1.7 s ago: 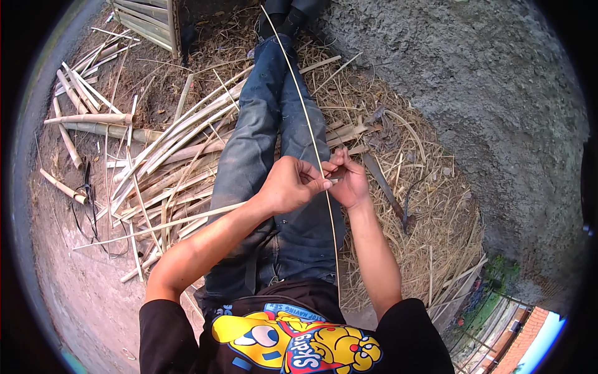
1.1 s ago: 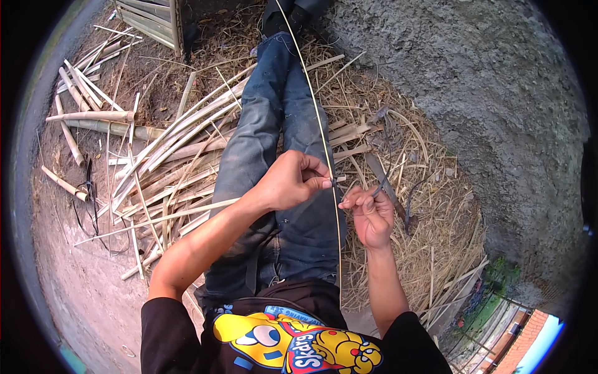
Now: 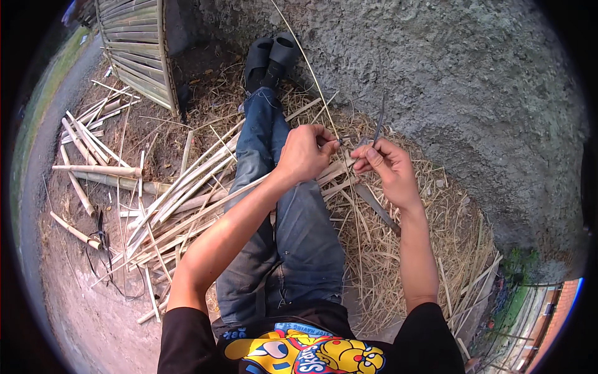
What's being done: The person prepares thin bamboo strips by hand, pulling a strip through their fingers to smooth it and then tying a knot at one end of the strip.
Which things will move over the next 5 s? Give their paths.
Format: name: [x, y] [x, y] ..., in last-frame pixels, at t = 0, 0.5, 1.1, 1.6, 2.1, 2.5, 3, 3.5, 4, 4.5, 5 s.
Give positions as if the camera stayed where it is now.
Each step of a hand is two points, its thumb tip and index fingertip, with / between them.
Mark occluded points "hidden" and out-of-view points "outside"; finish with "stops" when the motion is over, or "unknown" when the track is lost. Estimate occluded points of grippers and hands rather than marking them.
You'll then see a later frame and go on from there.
long thin bamboo strip: [336, 137] [342, 139] [346, 116] [350, 127] [359, 139] [351, 135] [336, 138] [332, 148] [326, 150] [326, 153] [327, 158]
flat wider bamboo stick: [224, 200] [223, 196] hidden hidden [227, 208] [247, 187] [238, 199] [229, 203] [234, 207] [228, 200] [224, 206]
black rubber tie strip: [372, 140] [375, 156] [371, 151] [362, 113] [366, 117] [359, 143] [347, 147] [338, 157] [339, 166] [330, 170] [325, 164]
left hand: [333, 144]/[328, 143] [338, 131]/[335, 132] [346, 113]/[342, 114] [349, 115]/[345, 121] [360, 131]/[355, 136] [351, 135]/[345, 136] [337, 142]/[333, 139] [334, 148]/[330, 149] [332, 156]/[328, 157] [330, 155]/[323, 155] [327, 156]/[320, 158]
right hand: [370, 146]/[362, 154] [363, 178]/[365, 167] [375, 207]/[377, 200] [392, 192]/[388, 179] [351, 139]/[340, 137] [366, 143]/[371, 163] [351, 145]/[360, 165] [340, 157]/[346, 175] [340, 170]/[341, 181] [314, 183]/[320, 186] [326, 176]/[314, 163]

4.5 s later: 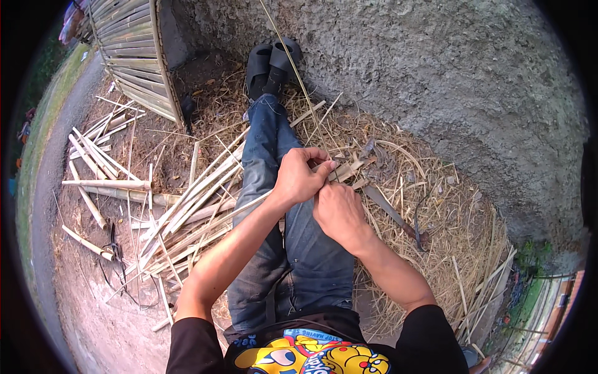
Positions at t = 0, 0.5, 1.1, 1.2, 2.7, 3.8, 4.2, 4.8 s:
long thin bamboo strip: [329, 159] [330, 164] [321, 164] [321, 165] [320, 167] [326, 173] [319, 149] [321, 174]
flat wider bamboo stick: [234, 212] [230, 218] [220, 219] [220, 220] [208, 241] [217, 241] stops
black rubber tie strip: [335, 176] [329, 171] [333, 174] [336, 173] [342, 187] [319, 173] [305, 171] [340, 164]
left hand: [333, 162]/[326, 161] [330, 162]/[323, 165] [327, 172]/[322, 172] [327, 174]/[322, 174] [326, 174]/[322, 177] [335, 188]/[328, 188] [326, 188]/[326, 187] [325, 185]/[320, 185]
right hand: [319, 190]/[325, 193] [330, 183]/[318, 170] [335, 162]/[333, 166] [336, 161]/[334, 165] [344, 178]/[342, 172] [317, 153]/[312, 161] [321, 171]/[317, 157] [334, 164]/[334, 164]

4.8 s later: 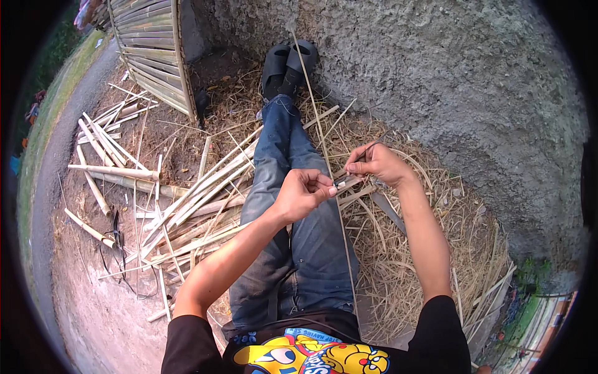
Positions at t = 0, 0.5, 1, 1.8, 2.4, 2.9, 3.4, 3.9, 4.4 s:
long thin bamboo strip: [332, 178] [329, 172] [324, 169] [379, 128] hidden [346, 146] [322, 189] [307, 200] [311, 202]
flat wider bamboo stick: [222, 235] [229, 225] [227, 224] hidden hidden [294, 240] [270, 280] [273, 265] [280, 262]
black rubber tie strip: [350, 169] [333, 178] [328, 174] [392, 132] hidden [359, 164] [332, 193] [312, 202] [315, 204]
left hand: [335, 188]/[330, 188] [328, 178]/[323, 175] [324, 173]/[323, 169] [386, 134]/[376, 132] unknown
right hand: [345, 169]/[345, 168] [332, 184]/[331, 182] [329, 182]/[326, 182] [378, 183]/[391, 164] [518, 15]/[506, 19] [357, 182]/[357, 186] [332, 213]/[329, 211] [315, 217]/[313, 215] [323, 220]/[321, 216]

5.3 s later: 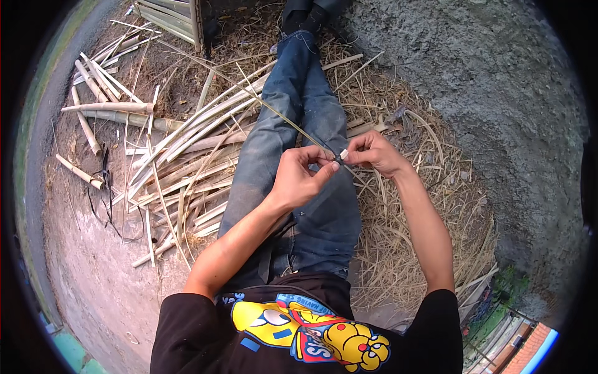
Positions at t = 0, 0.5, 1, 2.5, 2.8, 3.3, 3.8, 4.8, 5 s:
long thin bamboo strip: [332, 154] [323, 149] [322, 147] [331, 155] [330, 154] [332, 154] [330, 152] [328, 154] [327, 158]
black rubber tie strip: [338, 159] [332, 158] [332, 158] [352, 176] [342, 157] [338, 157] [337, 155] [334, 159] [330, 161]
left hand: [336, 163]/[333, 161] [327, 157]/[326, 155] [328, 155]/[326, 156] [335, 162]/[333, 157] [335, 163]/[332, 160] [334, 165]/[332, 162] [335, 162]/[333, 160] [324, 152]/[328, 148] [321, 161]/[323, 158]
right hand: [346, 154]/[348, 157] [362, 149]/[360, 143] [333, 181]/[334, 171] [348, 166]/[347, 165] [352, 152]/[351, 146] [342, 145]/[342, 150] [340, 165]/[340, 158] stops

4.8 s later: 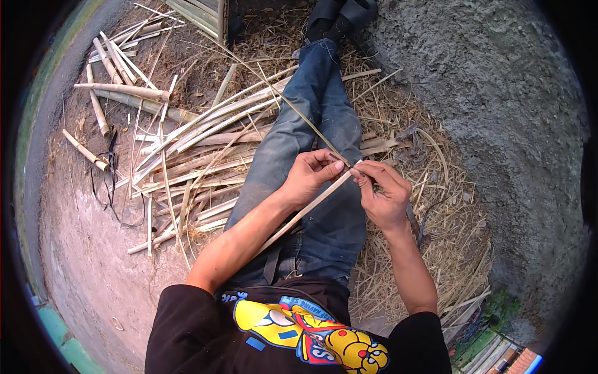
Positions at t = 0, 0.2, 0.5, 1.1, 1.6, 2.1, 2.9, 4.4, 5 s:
long thin bamboo strip: [346, 163] [344, 166] [342, 166] [329, 155] [330, 155] [337, 160] [325, 147] [348, 175] [349, 174]
flat wider bamboo stick: [294, 221] [292, 223] [289, 228] [290, 225] [286, 228] [288, 226] [289, 227] [290, 234] [291, 232]
black rubber tie strip: [350, 168] [347, 170] [344, 167] [348, 171] [346, 173] [351, 175] [354, 182] [359, 187] [361, 186]
left hand: [341, 161]/[345, 158] [338, 169]/[339, 166] [337, 174]/[338, 169] [334, 171]/[345, 161] [333, 174]/[342, 163] [344, 174]/[347, 165] [346, 175]/[355, 165] [349, 184]/[341, 188] [347, 187]/[342, 186]
right hand: [358, 170]/[360, 165] [355, 172]/[357, 164] [355, 172]/[355, 160] [353, 171]/[352, 163] [355, 168]/[352, 162] [356, 167]/[353, 163] [360, 181]/[363, 171] [365, 181]/[360, 177] [365, 181]/[359, 176]

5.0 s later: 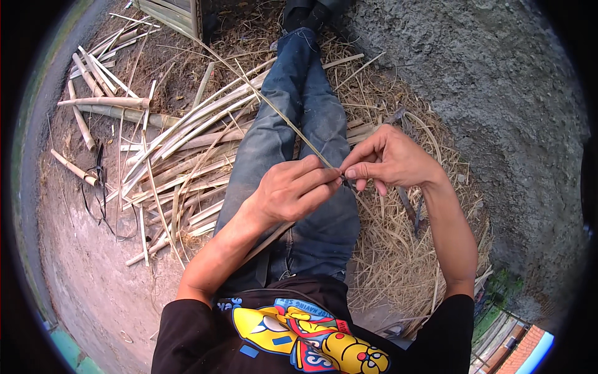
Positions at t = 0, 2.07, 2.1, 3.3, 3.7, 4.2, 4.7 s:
long thin bamboo strip: [332, 167] [327, 170] [326, 171] [337, 201] [326, 180] [335, 198] [332, 201]
flat wider bamboo stick: [276, 235] [266, 254] [265, 254] hidden [268, 253] [263, 253] [273, 242]
black rubber tie strip: [346, 180] [354, 189] [351, 191] [338, 202] [351, 191] [339, 191] [335, 200]
left hand: [331, 182]/[326, 181] [337, 184]/[337, 189] [335, 184]/[336, 187] [327, 187]/[328, 189] [340, 203]/[348, 196] [336, 191]/[333, 184] [333, 192]/[328, 188]
right hand: [350, 173]/[343, 169] [376, 190]/[387, 188] [378, 189]/[390, 187] [355, 201]/[358, 197] [352, 180]/[355, 183] [343, 193]/[344, 184] [345, 191]/[341, 184]

